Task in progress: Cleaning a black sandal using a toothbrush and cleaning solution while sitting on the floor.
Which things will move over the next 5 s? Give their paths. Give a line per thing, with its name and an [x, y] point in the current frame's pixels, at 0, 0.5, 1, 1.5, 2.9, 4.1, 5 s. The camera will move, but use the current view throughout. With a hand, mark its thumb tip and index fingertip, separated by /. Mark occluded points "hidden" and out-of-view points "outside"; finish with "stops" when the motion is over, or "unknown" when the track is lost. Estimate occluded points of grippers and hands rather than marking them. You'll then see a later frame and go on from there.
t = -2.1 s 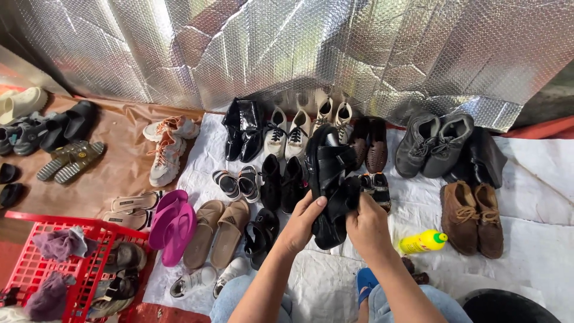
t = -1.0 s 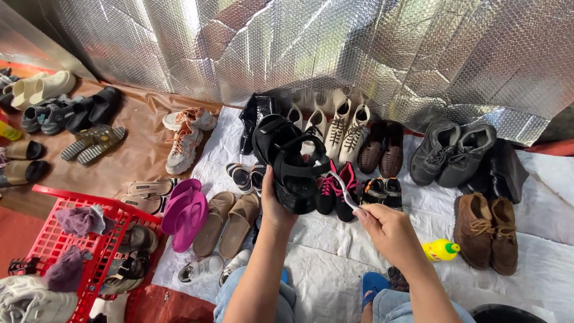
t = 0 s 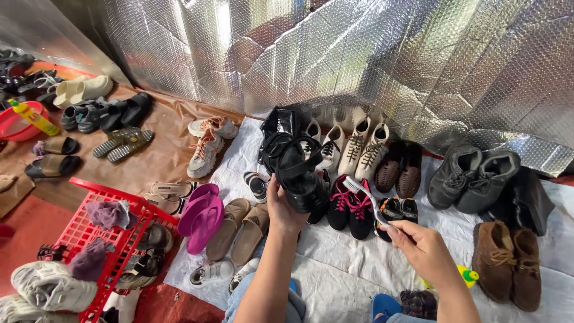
black strappy sandal: [292, 172] [317, 179] [344, 197] [319, 183] [340, 190] [343, 190] [346, 203]
white and purple toothbrush: [371, 202] [385, 194] [402, 182] [379, 186] [400, 184] [357, 196] [405, 175]
left hand: [276, 175]/[302, 164] [309, 193]/[314, 182] [332, 210]/[336, 193] [298, 184]/[322, 183] [336, 196]/[330, 178] [332, 208]/[329, 178] [335, 207]/[335, 196]
right hand: [391, 231]/[382, 227] [400, 223]/[396, 213] [413, 215]/[410, 205] [385, 216]/[384, 200] [404, 226]/[404, 204] [380, 227]/[374, 208] [408, 216]/[408, 193]

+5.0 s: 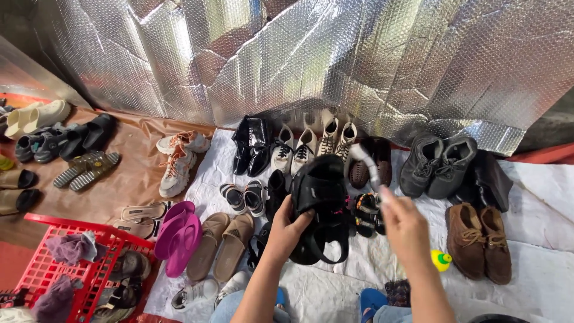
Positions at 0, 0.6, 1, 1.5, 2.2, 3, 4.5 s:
black strappy sandal: [319, 206] [307, 196] [310, 194] [318, 199] [324, 208] [280, 186] [270, 185]
white and purple toothbrush: [373, 172] [350, 187] [321, 201] [383, 171] [366, 176] [336, 209] [316, 211]
left hand: [310, 211]/[309, 200] [305, 203]/[297, 190] [307, 203]/[292, 185] [311, 208]/[300, 188] [311, 209]/[311, 192] [268, 190]/[283, 180] [258, 189]/[263, 186]
right hand: [380, 212]/[377, 189] [366, 222]/[361, 201] [355, 225]/[346, 210] [385, 206]/[381, 187] [394, 201]/[385, 190] [365, 235]/[354, 217] [345, 233]/[336, 215]

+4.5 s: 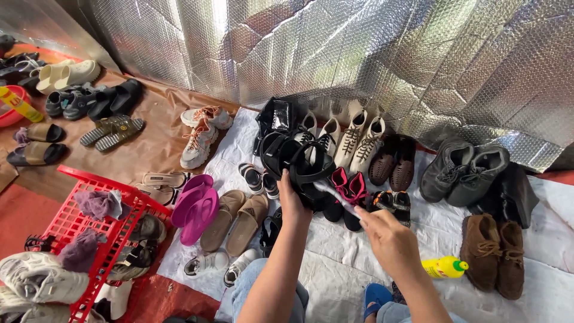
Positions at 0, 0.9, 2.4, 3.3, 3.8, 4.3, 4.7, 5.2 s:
black strappy sandal: [296, 169] [348, 182] [337, 180] [307, 175] [305, 172] [316, 167] [329, 176] [307, 167]
white and purple toothbrush: [341, 199] [412, 180] [393, 163] [347, 158] [365, 155] [336, 182] [342, 152] [345, 166]
left hand: [284, 171]/[288, 168] [335, 186]/[338, 177] [306, 202]/[298, 185] [293, 183]/[296, 189] [278, 174]/[288, 174] [289, 170]/[299, 171] [309, 181]/[309, 190] [276, 166]/[294, 162]
right hand: [367, 225]/[361, 206] [392, 199]/[389, 196] [342, 185]/[367, 190] [326, 198]/[336, 202] [382, 186]/[375, 185] [360, 206]/[357, 187] [359, 193]/[355, 169] [366, 201]/[360, 178]

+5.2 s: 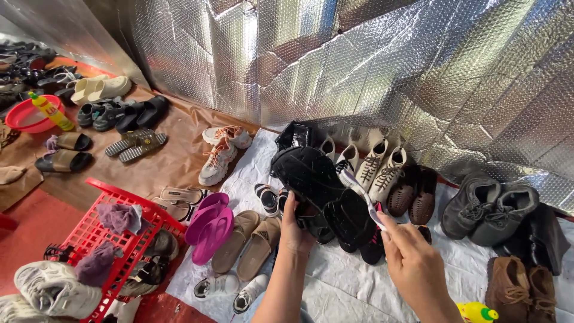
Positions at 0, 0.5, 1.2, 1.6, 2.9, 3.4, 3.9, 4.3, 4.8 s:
black strappy sandal: [325, 195] [333, 202] [332, 203] [324, 196] [346, 196] [330, 198] [294, 189] [301, 192] [331, 199]
white and purple toothbrush: [366, 198] [339, 215] [349, 216] [368, 208] [402, 211] [380, 206] [378, 201] [308, 218] [367, 174]
left hand: [293, 192]/[311, 189] [308, 202]/[320, 207] [305, 200]/[319, 202] [294, 192]/[314, 189] [316, 219]/[331, 185] [313, 213]/[321, 193] [300, 206]/[289, 184] [307, 211]/[297, 199] [341, 231]/[312, 190]
right hand: [386, 237]/[381, 213] [368, 252]/[362, 227] [390, 250]/[378, 227] [393, 244]/[384, 222] [388, 221]/[353, 218] [367, 220]/[335, 229] [377, 225]/[384, 208] [339, 249]/[330, 228] [349, 205]/[367, 193]

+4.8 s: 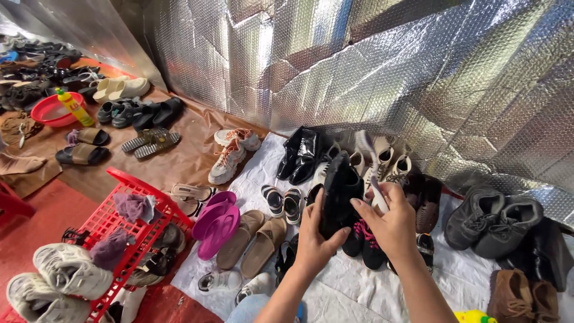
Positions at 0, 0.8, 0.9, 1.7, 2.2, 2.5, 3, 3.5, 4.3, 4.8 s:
black strappy sandal: [338, 197] [339, 203] [339, 205] [297, 192] [297, 193] [319, 194] [331, 200] [325, 201] [293, 184] [301, 183]
white and purple toothbrush: [374, 175] [414, 174] [362, 200] [376, 222] [365, 229] [353, 226] [361, 221] [360, 225] [357, 213] [424, 195]
left hand: [346, 229]/[320, 189] [344, 227]/[339, 204] [346, 230]/[338, 209] [275, 193]/[300, 181] [278, 195]/[302, 182] [306, 203]/[313, 189] [318, 207]/[324, 196] [306, 199]/[327, 190] [277, 187]/[301, 177] [284, 181]/[312, 177]
right hand: [355, 204]/[373, 193] [372, 196]/[386, 196] [358, 202]/[370, 205] [392, 244]/[385, 225] [392, 247]/[385, 236] [364, 241]/[360, 224] [368, 235]/[364, 223] [373, 243]/[366, 229] [392, 239]/[381, 226] [443, 227]/[438, 210]

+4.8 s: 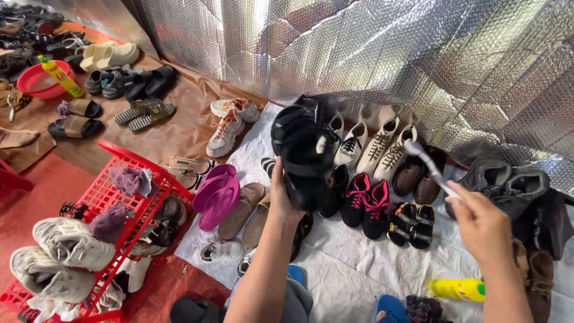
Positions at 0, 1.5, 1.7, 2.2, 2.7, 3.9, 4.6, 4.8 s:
black strappy sandal: [302, 157] [321, 165] [306, 162] [308, 165] [343, 174] [306, 164] [312, 162] [327, 168]
white and purple toothbrush: [432, 170] [455, 157] [402, 182] [360, 196] [367, 189] [394, 200] [434, 190] [425, 195]
left hand: [284, 155]/[314, 151] [303, 166]/[334, 162] [284, 163]/[311, 152] [290, 170]/[314, 159] [326, 179]/[335, 168] [287, 168]/[310, 155] [287, 174]/[313, 162] [311, 183]/[323, 172]
right hand: [451, 203]/[446, 184] [469, 196]/[469, 175] [431, 217]/[425, 192] [389, 222]/[384, 203] [372, 196]/[370, 195] [428, 233]/[419, 215] [468, 225]/[460, 202] [450, 239]/[448, 210]

